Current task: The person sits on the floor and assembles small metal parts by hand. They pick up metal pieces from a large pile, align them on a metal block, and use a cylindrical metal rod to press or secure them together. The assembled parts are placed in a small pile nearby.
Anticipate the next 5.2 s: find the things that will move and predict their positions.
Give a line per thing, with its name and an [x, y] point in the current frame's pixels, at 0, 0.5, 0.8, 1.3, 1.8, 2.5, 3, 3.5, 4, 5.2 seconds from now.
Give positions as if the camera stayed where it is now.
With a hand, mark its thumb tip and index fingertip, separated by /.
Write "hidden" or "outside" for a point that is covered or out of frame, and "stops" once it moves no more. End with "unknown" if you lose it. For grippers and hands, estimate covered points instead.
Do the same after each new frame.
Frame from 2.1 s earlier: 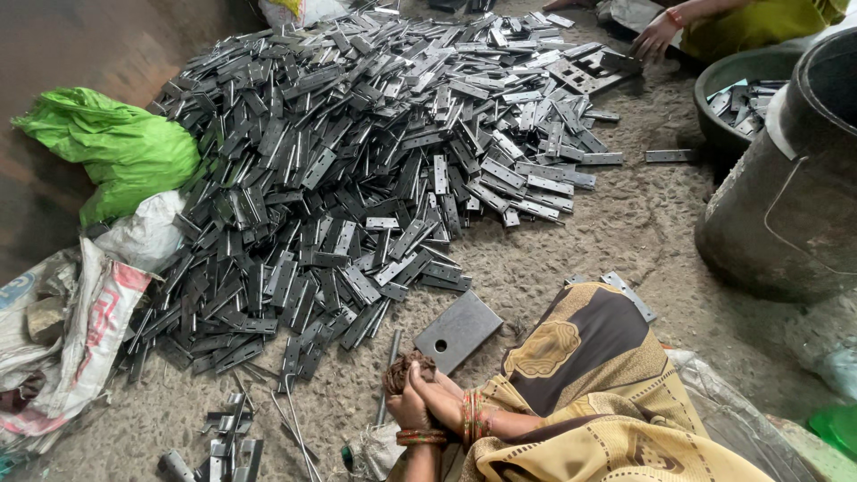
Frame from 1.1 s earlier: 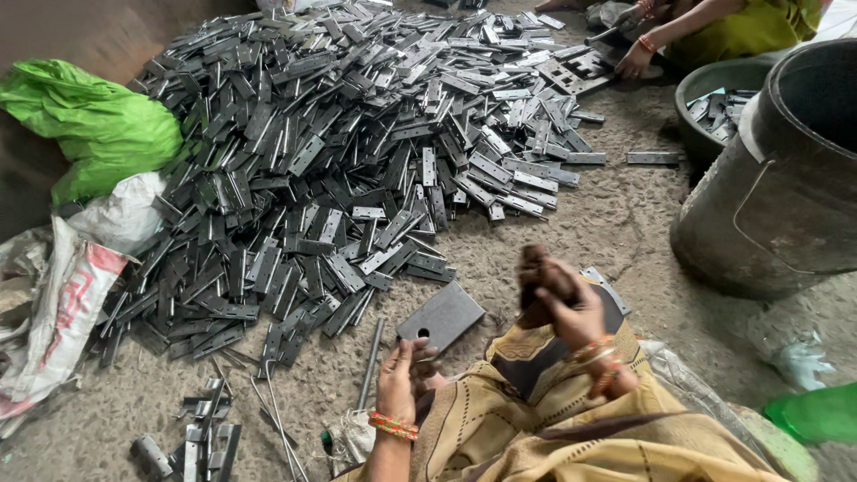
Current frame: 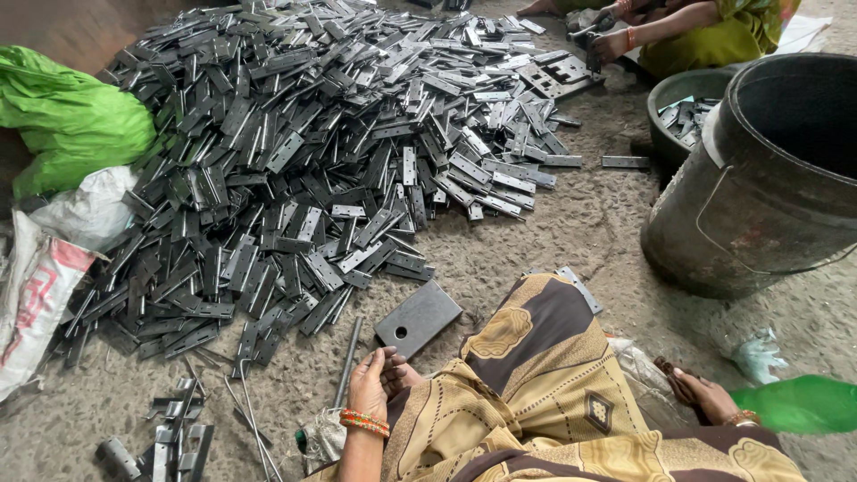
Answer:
left hand: [377, 349]/[392, 350] [382, 355]/[392, 355] [382, 355]/[392, 355] [380, 354]/[389, 354] [381, 356]/[390, 356] [594, 379]/[579, 356] [696, 448]/[693, 431] [665, 434]/[664, 417] [491, 395]/[503, 390] [311, 324]/[309, 323]
right hand: [670, 372]/[675, 367] [672, 380]/[678, 373] [673, 383]/[677, 374] [693, 401]/[693, 388] [719, 425]/[714, 406] [678, 330]/[661, 307] [696, 244]/[682, 232] [500, 257]/[492, 251] [435, 265]/[429, 262] [410, 285]/[407, 283]

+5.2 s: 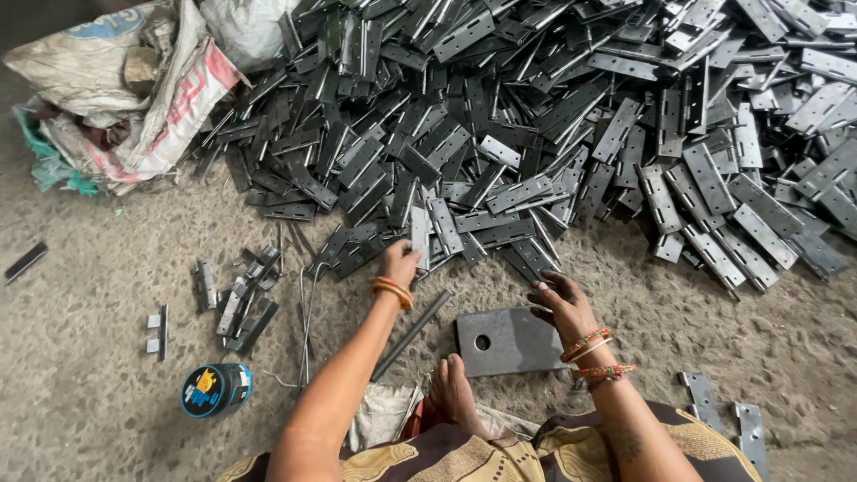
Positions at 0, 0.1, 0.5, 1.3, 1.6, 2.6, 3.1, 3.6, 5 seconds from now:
stack of metal hinges: [420, 238] [441, 235] [561, 293] [559, 291] [570, 291] [520, 306] [513, 311] [542, 301] [530, 313]
metal hinge: hidden hidden hidden [348, 257] [373, 284] hidden hidden hidden hidden
left hand: [421, 249]/[420, 246] [438, 261]/[438, 258] [477, 279]/[473, 268] [361, 283]/[350, 280] [381, 282]/[382, 286] [517, 321]/[489, 313] [485, 306]/[491, 301] [438, 254]/[429, 250] [498, 310]/[487, 305]
right hand: [544, 285]/[542, 273] [541, 283]/[538, 278] [550, 280]/[555, 289] [558, 279]/[551, 275] [571, 277]/[570, 281] [507, 297]/[513, 294] [519, 301]/[523, 299] [534, 289]/[539, 284] [554, 284]/[528, 292]

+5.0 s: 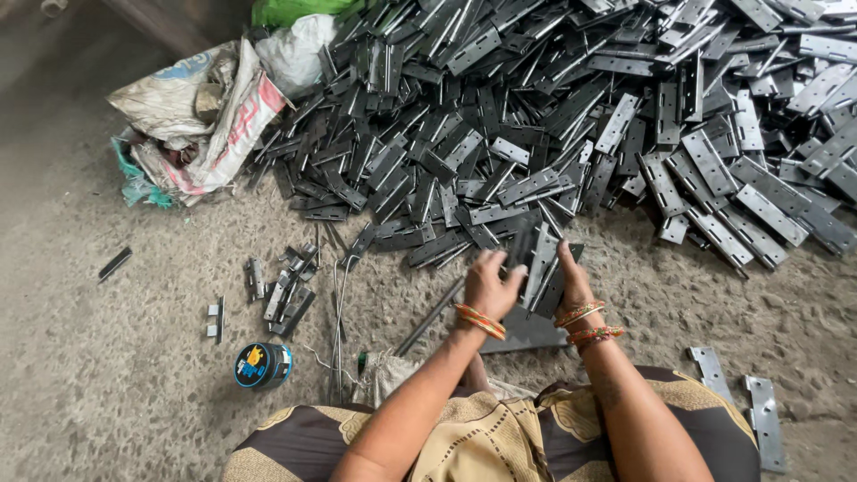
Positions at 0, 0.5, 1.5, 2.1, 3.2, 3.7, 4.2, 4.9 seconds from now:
stack of metal hinges: [544, 270] [543, 271] [578, 252] [574, 248] [597, 255] [596, 270] [598, 272] [599, 279]
metal hinge: hidden hidden hidden [449, 244] [412, 206] [514, 266] [492, 237] [511, 262]
left hand: [515, 267]/[505, 264] [523, 277]/[509, 268] [441, 252]/[434, 235] [440, 256]/[440, 237] [428, 237]/[412, 226] [513, 289]/[505, 280] [497, 261]/[487, 262] [509, 288]/[497, 278]
right hand: [564, 243]/[542, 254] [538, 259]/[537, 262] [576, 242]/[589, 233] [569, 234]/[580, 225] [602, 243]/[608, 246] [601, 258]/[608, 264] [601, 260]/[609, 261] [600, 269]/[607, 272]

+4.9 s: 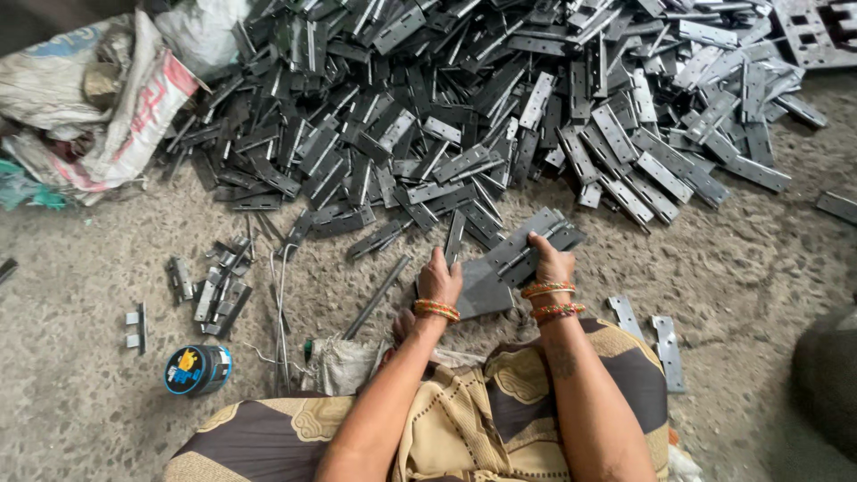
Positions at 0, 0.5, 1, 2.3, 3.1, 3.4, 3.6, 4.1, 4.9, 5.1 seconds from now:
stack of metal hinges: [534, 246] [528, 239] [499, 265] [482, 289] [477, 286] [490, 276] [504, 268] [544, 260] [628, 252] [615, 248]
metal hinge: hidden hidden hidden hidden hidden hidden hidden [390, 233] [455, 261] [477, 270]
left hand: [454, 263]/[441, 255] [457, 284]/[450, 278] [449, 257]/[435, 252] [457, 281]/[449, 283] [439, 272]/[447, 273] [418, 265]/[420, 263] [400, 260]/[394, 252] [392, 250]/[379, 234] [458, 255]/[465, 241] [461, 283]/[464, 276]
right hand: [534, 237]/[541, 240] [531, 224]/[538, 228] [504, 240]/[500, 246] [479, 262]/[489, 269] [482, 279]/[489, 285] [488, 265]/[496, 262] [502, 258]/[511, 258] [543, 244]/[554, 243] [638, 238]/[639, 241] [625, 232]/[622, 236]

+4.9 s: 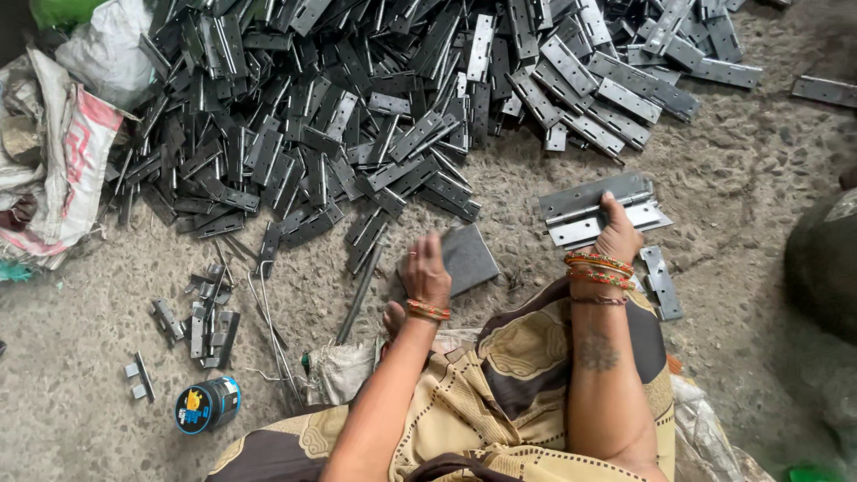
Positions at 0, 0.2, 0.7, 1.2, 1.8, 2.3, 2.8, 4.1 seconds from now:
cylindrical metal rod: [358, 297] [358, 297] [358, 297] [358, 297] [358, 297] [358, 297] [358, 297] [385, 301]
stack of metal hinges: [603, 212] [590, 207] [518, 227] [493, 261] [477, 265] [473, 264] [476, 254] [485, 261]
metal hinge: [433, 251] [457, 256] [439, 208] hidden hidden hidden hidden hidden
left hand: [428, 254]/[430, 238] [443, 273]/[445, 265] [446, 229]/[431, 223] [477, 265]/[469, 252] [451, 259]/[453, 255] [438, 259]/[439, 258] [465, 277]/[435, 246] [399, 279]/[403, 271]
right hand: [609, 196]/[612, 198] [597, 189]/[595, 193] [519, 204]/[524, 215] [485, 231]/[499, 251] [483, 260]/[482, 261] [509, 219]/[502, 219] [471, 250]/[473, 247] [473, 269]/[476, 247]

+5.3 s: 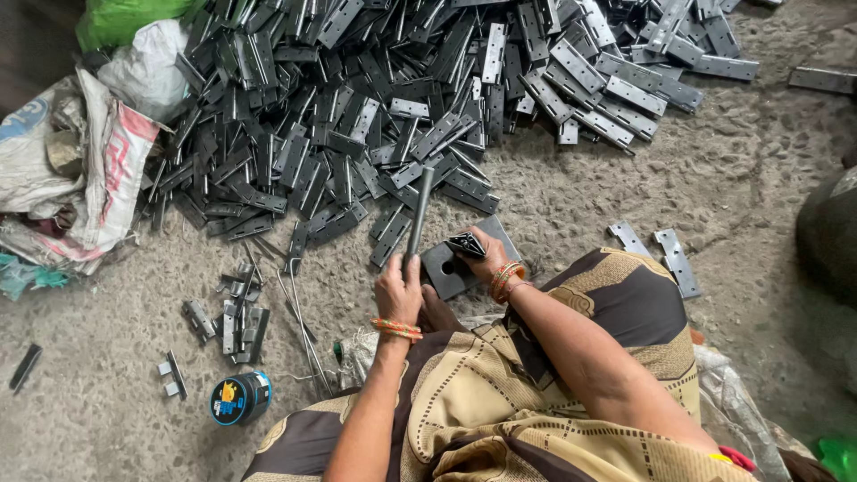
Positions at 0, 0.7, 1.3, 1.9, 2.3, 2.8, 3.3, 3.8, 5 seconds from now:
cylindrical metal rod: [418, 221] [174, 317] [341, 156] [435, 207] [468, 238] [404, 206] [377, 197] [404, 249] [356, 292]
left hand: [415, 261]/[413, 264] [312, 297]/[302, 254] [374, 253]/[375, 233] [417, 258]/[416, 249] [451, 266]/[439, 258] [414, 266]/[405, 251] [396, 263]/[396, 256] [401, 278]/[408, 284] [365, 300]/[376, 312]

